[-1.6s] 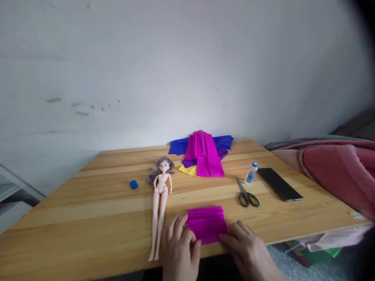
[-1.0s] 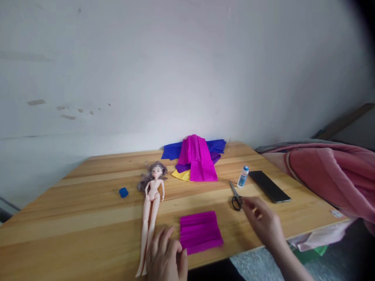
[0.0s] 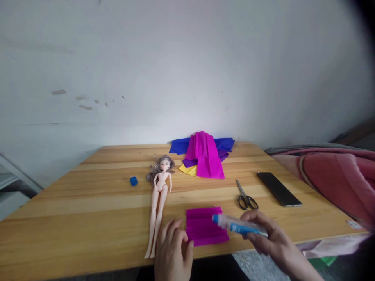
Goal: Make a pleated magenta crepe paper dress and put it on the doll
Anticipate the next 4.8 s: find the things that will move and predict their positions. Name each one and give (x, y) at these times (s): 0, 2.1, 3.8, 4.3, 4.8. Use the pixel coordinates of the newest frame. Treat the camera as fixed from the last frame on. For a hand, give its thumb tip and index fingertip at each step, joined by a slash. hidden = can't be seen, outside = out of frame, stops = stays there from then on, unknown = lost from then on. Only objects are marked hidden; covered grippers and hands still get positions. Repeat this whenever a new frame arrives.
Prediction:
clear glue bottle with blue tip: (239, 226) hidden (227, 227) (236, 225) hidden

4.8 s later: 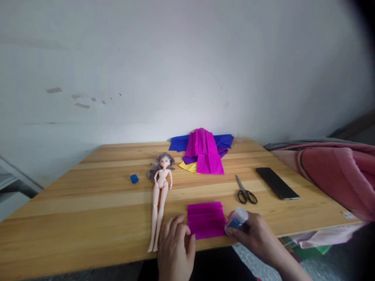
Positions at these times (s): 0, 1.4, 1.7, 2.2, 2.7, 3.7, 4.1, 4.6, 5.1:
clear glue bottle with blue tip: hidden (218, 223) (222, 222) (202, 224) (209, 223) (197, 225) (214, 215) (254, 172) (255, 171)
left hand: (188, 235)/(189, 237) (188, 236)/(189, 234) (188, 236)/(189, 237) (183, 239)/(188, 224) (183, 241)/(188, 229) (180, 244)/(187, 227) (180, 248)/(189, 232) (181, 243)/(187, 231) (185, 235)/(186, 229)

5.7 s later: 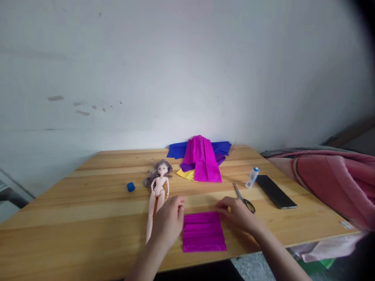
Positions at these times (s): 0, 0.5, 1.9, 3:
small magenta crepe paper piece: (203, 232) (202, 230) (195, 201) (194, 200)
left hand: (179, 207)/(184, 204) (185, 206)/(189, 207) (183, 192)/(187, 186) (180, 191)/(187, 184)
right hand: (221, 209)/(216, 210) (216, 210)/(214, 213) (208, 191)/(205, 190) (204, 198)/(206, 198)

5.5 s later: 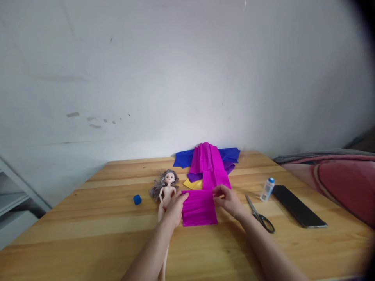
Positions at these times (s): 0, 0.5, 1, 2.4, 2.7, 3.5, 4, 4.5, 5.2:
right hand: (216, 199)/(214, 194) (216, 197)/(209, 198) (213, 194)/(212, 195) (216, 200)/(218, 196) (213, 199)/(217, 197) (218, 216)/(215, 214) (219, 215)/(219, 205) stops

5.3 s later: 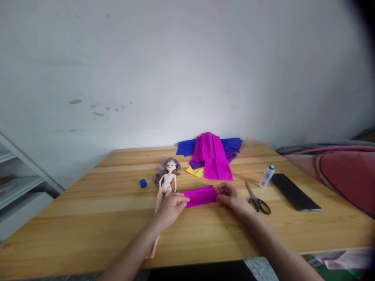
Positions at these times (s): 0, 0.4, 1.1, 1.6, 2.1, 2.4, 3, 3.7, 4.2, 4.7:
left hand: (185, 202)/(191, 201) (186, 204)/(191, 201) (183, 206)/(188, 205) (183, 205)/(188, 204) (182, 206)/(188, 205) (182, 206)/(188, 205) (183, 209)/(188, 210) stops
right hand: (218, 198)/(219, 190) (217, 197)/(218, 192) (219, 199)/(215, 197) (219, 200)/(215, 197) (218, 200)/(216, 198) (219, 199)/(215, 197) (219, 200)/(215, 198) (220, 202)/(214, 199) (221, 196)/(218, 195) (220, 201)/(214, 200)

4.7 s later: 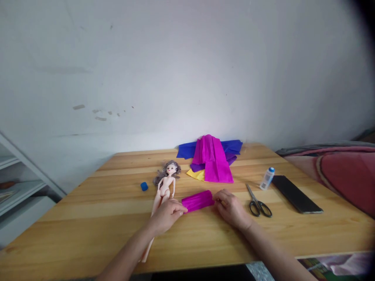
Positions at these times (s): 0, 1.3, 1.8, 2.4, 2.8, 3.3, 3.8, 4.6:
small magenta crepe paper piece: (197, 201) (196, 201) (196, 202) (196, 201) (196, 201) (197, 199) (196, 201) (201, 182)
left hand: (183, 212)/(189, 213) (182, 211)/(188, 212) (182, 211)/(188, 211) (182, 211)/(189, 212) (182, 210)/(188, 211) (179, 207)/(185, 192) (185, 204)/(185, 196) (187, 177)/(182, 178)
right hand: (221, 203)/(214, 203) (215, 204)/(212, 206) (214, 202)/(213, 206) (215, 206)/(213, 209) (211, 207)/(209, 209) (207, 209)/(204, 210) (210, 205)/(203, 202) (217, 176)/(215, 177)

